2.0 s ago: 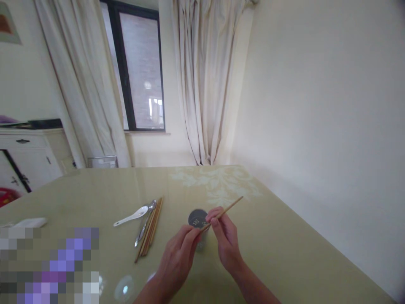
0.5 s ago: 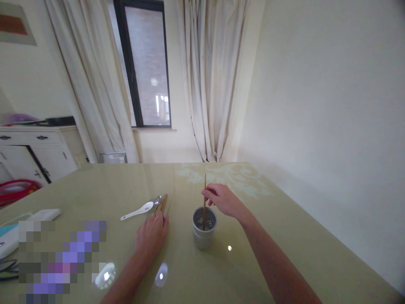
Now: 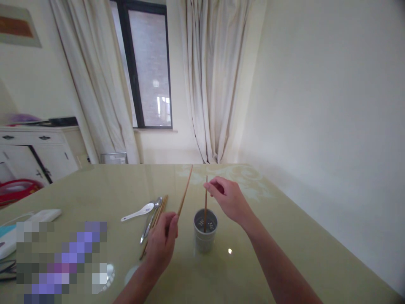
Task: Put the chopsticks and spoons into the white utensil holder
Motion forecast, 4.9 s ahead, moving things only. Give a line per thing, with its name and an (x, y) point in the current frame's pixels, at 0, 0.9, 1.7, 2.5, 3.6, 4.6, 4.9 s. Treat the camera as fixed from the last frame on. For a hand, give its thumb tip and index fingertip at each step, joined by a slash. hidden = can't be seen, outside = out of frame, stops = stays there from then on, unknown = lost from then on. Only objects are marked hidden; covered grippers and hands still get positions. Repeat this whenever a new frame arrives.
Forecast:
wooden chopstick: (182, 201) (216, 195) (209, 204) (208, 204) (206, 205) hidden hidden
wooden chopstick: hidden hidden hidden (165, 217) (221, 183) (206, 203) (206, 204)
left hand: (176, 217)/(177, 220) (162, 221)/(163, 221) (161, 221)/(161, 226) (163, 222)/(162, 227) (163, 213)/(161, 214) (158, 220)/(158, 223) (158, 219)/(159, 223)
right hand: (204, 184)/(207, 191) (219, 181)/(216, 188) (209, 193)/(209, 201) (207, 194)/(208, 200) (225, 171)/(222, 174) (205, 192)/(207, 201) (204, 190)/(208, 197)

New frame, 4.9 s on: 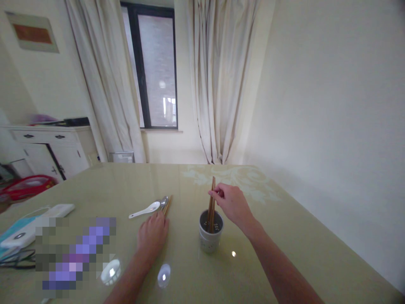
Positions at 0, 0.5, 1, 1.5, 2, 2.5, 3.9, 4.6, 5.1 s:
wooden chopstick: hidden hidden hidden hidden hidden (175, 210) (220, 196) (214, 204) (214, 205)
left hand: (164, 218)/(164, 222) (164, 219)/(164, 221) (164, 219)/(162, 222) (164, 219)/(163, 222) (165, 219)/(165, 223) (176, 210)/(175, 216) (161, 218)/(161, 222) (174, 208)/(170, 215) (177, 207)/(177, 213)
right hand: (210, 191)/(213, 198) (213, 192)/(214, 199) (213, 191)/(214, 197) (211, 193)/(213, 196) (213, 190)/(215, 195) (211, 192)/(212, 195) (220, 183)/(219, 188) (213, 195)/(212, 199) (216, 194)/(214, 200)

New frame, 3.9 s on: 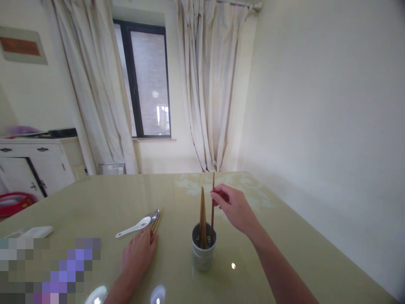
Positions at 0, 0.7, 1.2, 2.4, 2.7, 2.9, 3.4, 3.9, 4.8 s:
wooden chopstick: (213, 207) (207, 215) (207, 216) (207, 216) (207, 216) (207, 216) (207, 216) hidden hidden
wooden chopstick: hidden (160, 233) (168, 230) (218, 198) (219, 200) (216, 207) (211, 217) (208, 216) hidden
wooden chopstick: hidden hidden hidden hidden (156, 234) (164, 234) (158, 229) (176, 221) (225, 195)
left hand: (152, 234)/(152, 238) (166, 222)/(162, 230) (169, 221)/(169, 228) (151, 234)/(150, 237) (153, 234)/(153, 242) (162, 233)/(162, 241) (162, 218)/(164, 214) (179, 229)/(178, 214) (154, 232)/(155, 226)
right hand: (212, 193)/(211, 198) (206, 206)/(205, 210) (209, 204)/(207, 210) (222, 184)/(219, 183) (221, 185)/(221, 186) (217, 194)/(216, 196) (211, 205)/(210, 211) (207, 199)/(208, 204) (229, 180)/(232, 183)

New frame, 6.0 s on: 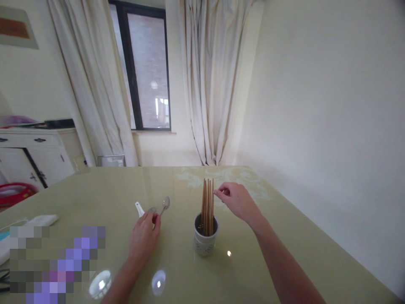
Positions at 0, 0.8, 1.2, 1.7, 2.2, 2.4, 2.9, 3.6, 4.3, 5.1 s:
white ceramic spoon: (140, 211) (140, 211) (140, 211) (140, 211) (140, 211) (140, 211) (140, 211) (140, 211) (152, 211) (181, 214)
large metal spoon: (159, 215) (214, 197) (210, 209) (204, 217) stops
slender metal spoon: (152, 213) (152, 213) (152, 213) (170, 205) (189, 221) (190, 219) (190, 222) (209, 218) (215, 212) (215, 215)
left hand: (159, 215)/(159, 221) (152, 214)/(152, 219) (149, 225)/(148, 232) (167, 212)/(166, 214) (186, 227)/(185, 230) (186, 226)/(185, 229) (186, 229)/(186, 231) (164, 211)/(166, 208) (150, 213)/(149, 209) (176, 213)/(171, 209)
right hand: (215, 190)/(219, 197) (230, 181)/(226, 183) (212, 193)/(212, 196) (205, 196)/(205, 198) (199, 199)/(197, 202) (200, 196)/(195, 198) (201, 200)/(193, 200) (220, 186)/(215, 183) (217, 200)/(213, 201) (219, 196)/(217, 196)

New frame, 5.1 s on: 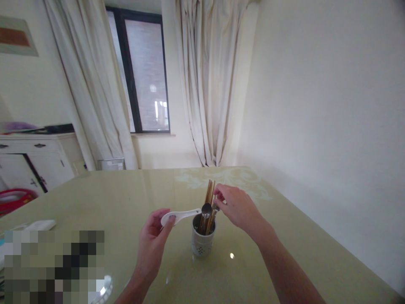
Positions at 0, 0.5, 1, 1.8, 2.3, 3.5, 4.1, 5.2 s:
white ceramic spoon: (178, 217) (198, 209) (206, 212) (205, 231) stops
left hand: (174, 216)/(169, 212) (193, 236)/(181, 211) (205, 251)/(196, 217) (206, 251)/(198, 219) (207, 254)/(198, 219) (210, 256)/(196, 215) (209, 256)/(197, 216) (207, 253)/(196, 216)
right hand: (217, 198)/(215, 197) (200, 209)/(191, 194) (207, 199)/(207, 201) (209, 223)/(212, 220) (211, 217)/(213, 219) (216, 213)/(226, 228) (216, 212)/(225, 227) (211, 217)/(215, 229)

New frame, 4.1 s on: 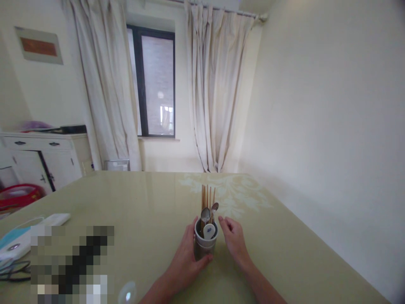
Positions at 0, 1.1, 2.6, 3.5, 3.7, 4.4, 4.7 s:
left hand: (210, 257)/(200, 218) (209, 254)/(199, 218) (210, 256)/(198, 219) (208, 251)/(196, 219) stops
right hand: (219, 215)/(227, 230) (214, 220)/(217, 232) (214, 219)/(215, 229) (218, 217)/(227, 231) (217, 217)/(227, 232) (216, 218)/(226, 233) (218, 216)/(222, 231)

